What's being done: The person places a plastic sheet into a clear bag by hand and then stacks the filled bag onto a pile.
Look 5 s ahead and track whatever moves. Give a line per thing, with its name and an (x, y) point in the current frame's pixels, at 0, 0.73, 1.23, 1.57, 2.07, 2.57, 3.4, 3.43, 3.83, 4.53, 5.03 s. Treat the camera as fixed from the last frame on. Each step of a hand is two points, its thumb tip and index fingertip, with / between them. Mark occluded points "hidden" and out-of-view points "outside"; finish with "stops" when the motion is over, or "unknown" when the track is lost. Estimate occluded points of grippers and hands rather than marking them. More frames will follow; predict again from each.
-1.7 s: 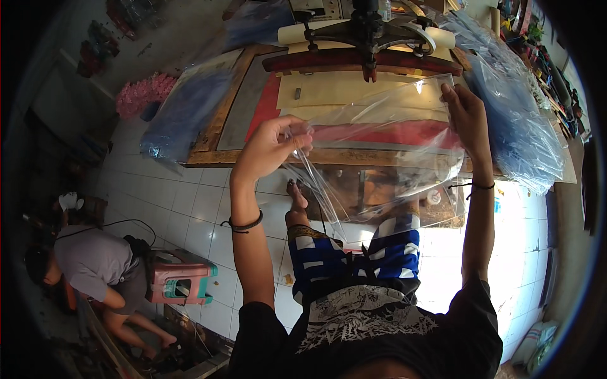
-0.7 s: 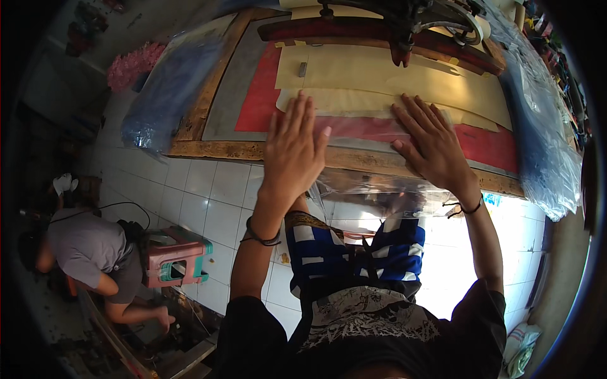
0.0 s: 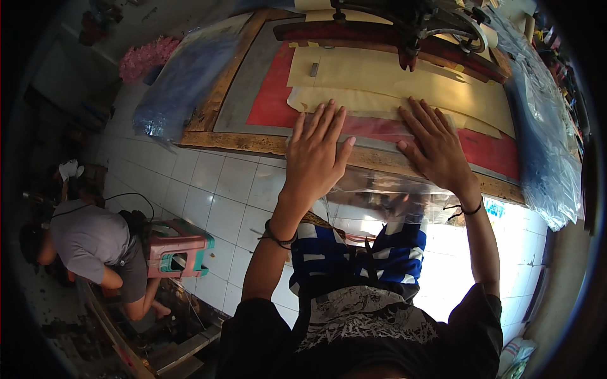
clear plastic bag: (375, 166) (373, 167) (368, 166) (396, 121) (370, 177) (361, 174) (349, 163) (350, 163) (355, 186) (344, 168) (351, 166)
left hand: (350, 135)/(341, 105) (304, 133)/(289, 107) (329, 200)/(308, 172) (296, 121)/(280, 78) (330, 120)/(315, 92) (331, 116)/(326, 91) (274, 116)/(248, 99) (269, 125)/(239, 110) (296, 207)/(304, 205) (283, 167)/(262, 148) (304, 109)/(298, 81)
right hand: (404, 141)/(407, 107) (403, 130)/(407, 108) (439, 111)/(445, 112) (504, 131)/(493, 140) (443, 192)/(446, 198) (366, 124)/(359, 95) (352, 123)/(345, 90) (352, 119)/(346, 87) (352, 114)/(349, 84) (363, 102)/(357, 84) (358, 119)/(351, 86)

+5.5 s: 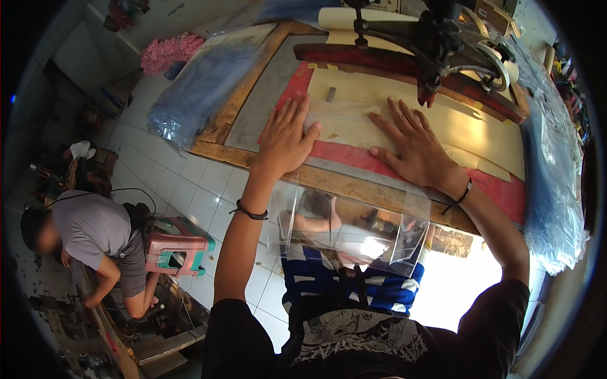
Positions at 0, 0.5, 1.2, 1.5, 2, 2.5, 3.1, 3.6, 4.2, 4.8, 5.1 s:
clear plastic bag: (351, 189) (349, 186) (353, 189) (358, 184) (351, 181) (348, 187) (349, 191) (351, 179) (352, 198) (357, 179) (355, 185)
left hand: (316, 124)/(305, 95) (312, 124)/(304, 98) (324, 133)/(307, 103) (307, 154)/(293, 125) (307, 219)/(305, 207) (295, 217)/(299, 216) (293, 237)/(293, 236) (278, 194)/(273, 179) (302, 235)/(298, 238) (322, 136)/(313, 106) (321, 135)/(305, 106)

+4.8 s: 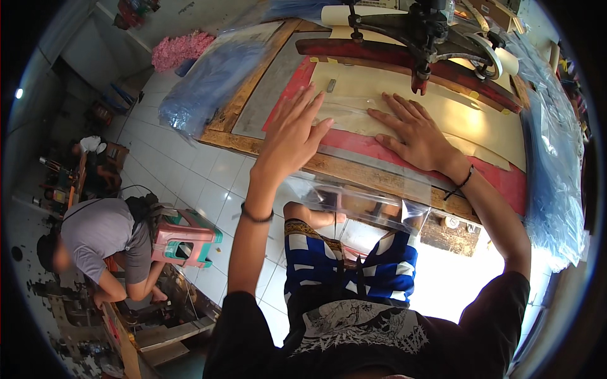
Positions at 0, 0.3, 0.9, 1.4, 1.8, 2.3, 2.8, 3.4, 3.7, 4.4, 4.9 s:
clear plastic bag: (358, 166) (356, 172) (356, 173) (356, 191) (354, 191) (356, 192) (357, 185) (351, 182) (351, 180) (330, 180) (285, 154)
left hand: (325, 124)/(316, 96) (325, 125)/(311, 98) (314, 172)/(285, 152) (305, 235)/(305, 234) (294, 242)/(336, 213) (390, 233)/(402, 204) (399, 248)/(408, 239) (391, 248)/(387, 221) (376, 253)/(377, 226) (262, 227)/(264, 204) (210, 214)/(196, 188)

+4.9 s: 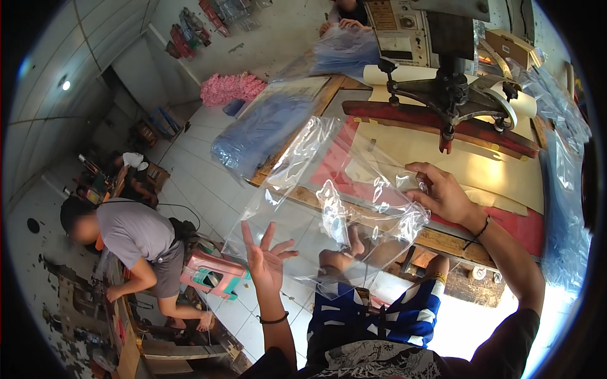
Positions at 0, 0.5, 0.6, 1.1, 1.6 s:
clear plastic bag: (327, 204) (340, 212) (344, 222) (385, 292) hidden
left hand: (254, 247)/(243, 223) (252, 262)/(256, 249) (261, 275)/(265, 262) (338, 298)/(346, 292) unknown
right hand: (411, 198)/(411, 166) (414, 195)/(415, 185) (415, 190)/(414, 184) (437, 307)/(436, 268) unknown

